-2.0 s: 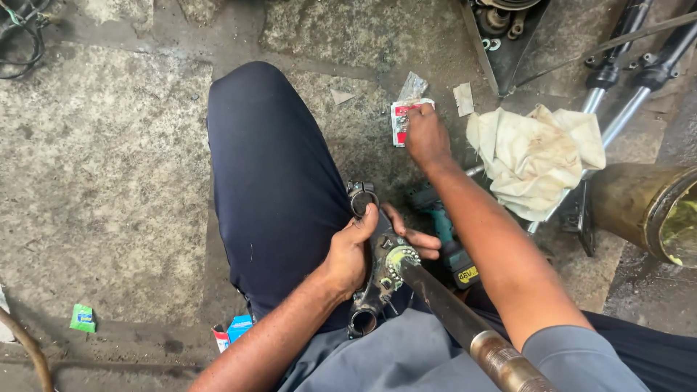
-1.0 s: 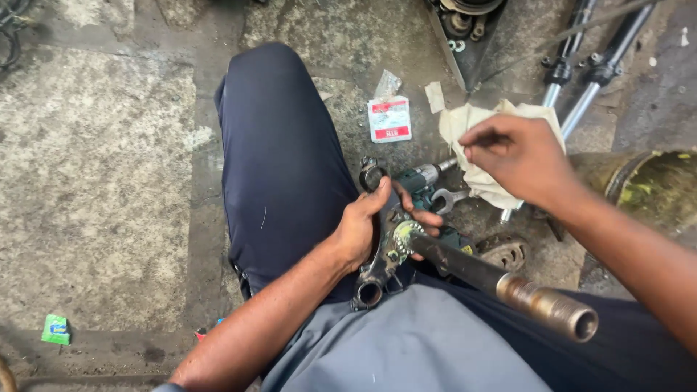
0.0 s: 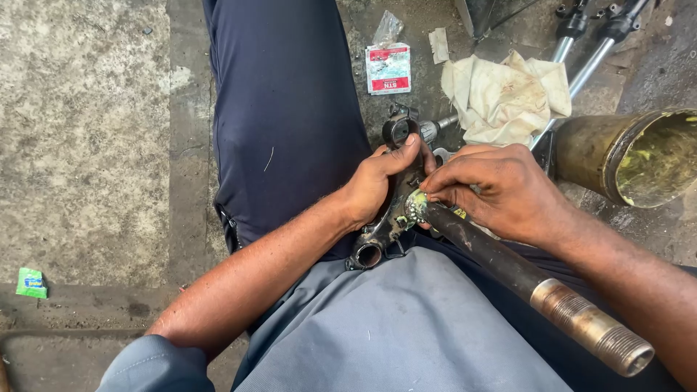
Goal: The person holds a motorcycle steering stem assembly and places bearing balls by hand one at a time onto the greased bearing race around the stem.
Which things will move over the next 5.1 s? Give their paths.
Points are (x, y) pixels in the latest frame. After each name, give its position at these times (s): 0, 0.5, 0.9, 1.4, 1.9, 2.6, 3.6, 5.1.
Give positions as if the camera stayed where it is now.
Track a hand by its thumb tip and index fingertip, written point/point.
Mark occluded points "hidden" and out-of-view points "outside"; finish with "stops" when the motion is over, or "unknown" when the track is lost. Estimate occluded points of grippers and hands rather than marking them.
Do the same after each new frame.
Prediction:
right hand: (435, 199)/(427, 187) (457, 190)/(434, 190) (459, 189)/(435, 191) (465, 188)/(436, 186) (467, 181)/(439, 184) (456, 192)/(422, 192) (465, 186)/(429, 189) (465, 180)/(428, 189)

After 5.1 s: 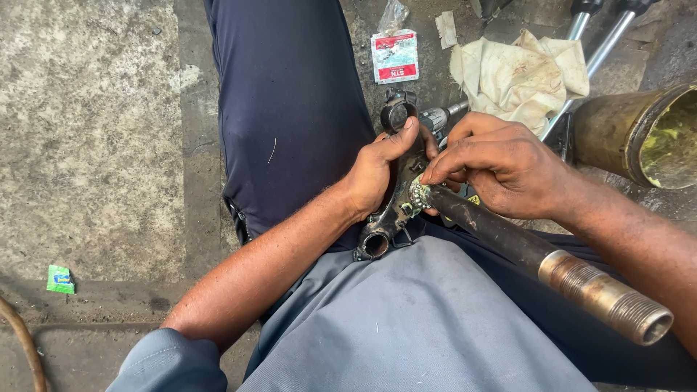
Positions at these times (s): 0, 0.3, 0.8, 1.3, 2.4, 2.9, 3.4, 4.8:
motorcycle steering stem assembly: (450, 205) (450, 205) (448, 201) (413, 193) (416, 182) (450, 202) (450, 211) (445, 210)
left hand: (408, 115)/(434, 152) (408, 114)/(435, 151) (399, 112)/(426, 146) (353, 113)/(383, 142) (361, 100)/(390, 129) (404, 109)/(427, 145) (411, 117)/(433, 154) (402, 118)/(430, 151)
right hand: (469, 167)/(430, 176) (463, 169)/(423, 184) (501, 116)/(471, 114) (397, 53)/(397, 38) (420, 55)/(427, 50) (450, 168)/(438, 156) (442, 193)/(434, 174) (447, 180)/(415, 164)

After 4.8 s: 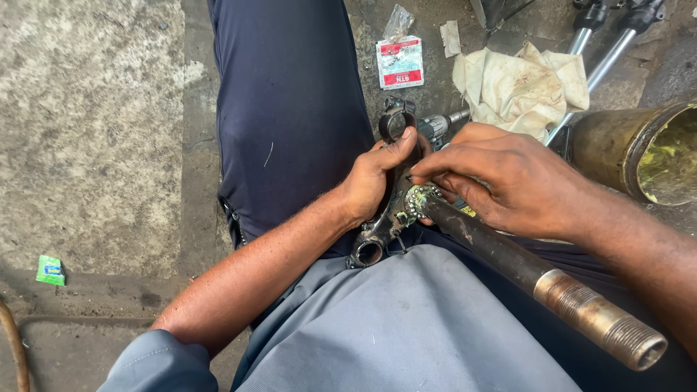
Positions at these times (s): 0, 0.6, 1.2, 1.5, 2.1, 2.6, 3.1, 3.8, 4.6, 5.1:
motorcycle steering stem assembly: (445, 218) (423, 193) (400, 181) (397, 180) (417, 185) (443, 211) (440, 209) stops
left hand: (405, 125)/(432, 159) (370, 112)/(395, 142) (342, 107)/(372, 134) (341, 108)/(369, 135) (359, 106)/(389, 135) (395, 118)/(421, 154) (396, 123)/(419, 156) (395, 118)/(420, 154) stops
right hand: (448, 188)/(417, 171) (480, 70)/(466, 57) (397, 49)/(400, 40) (403, 49)/(402, 43) (460, 68)/(467, 46) (443, 183)/(442, 167) (436, 192)/(430, 174) (462, 173)/(439, 169) (464, 176)/(436, 171) (463, 172)/(441, 168)

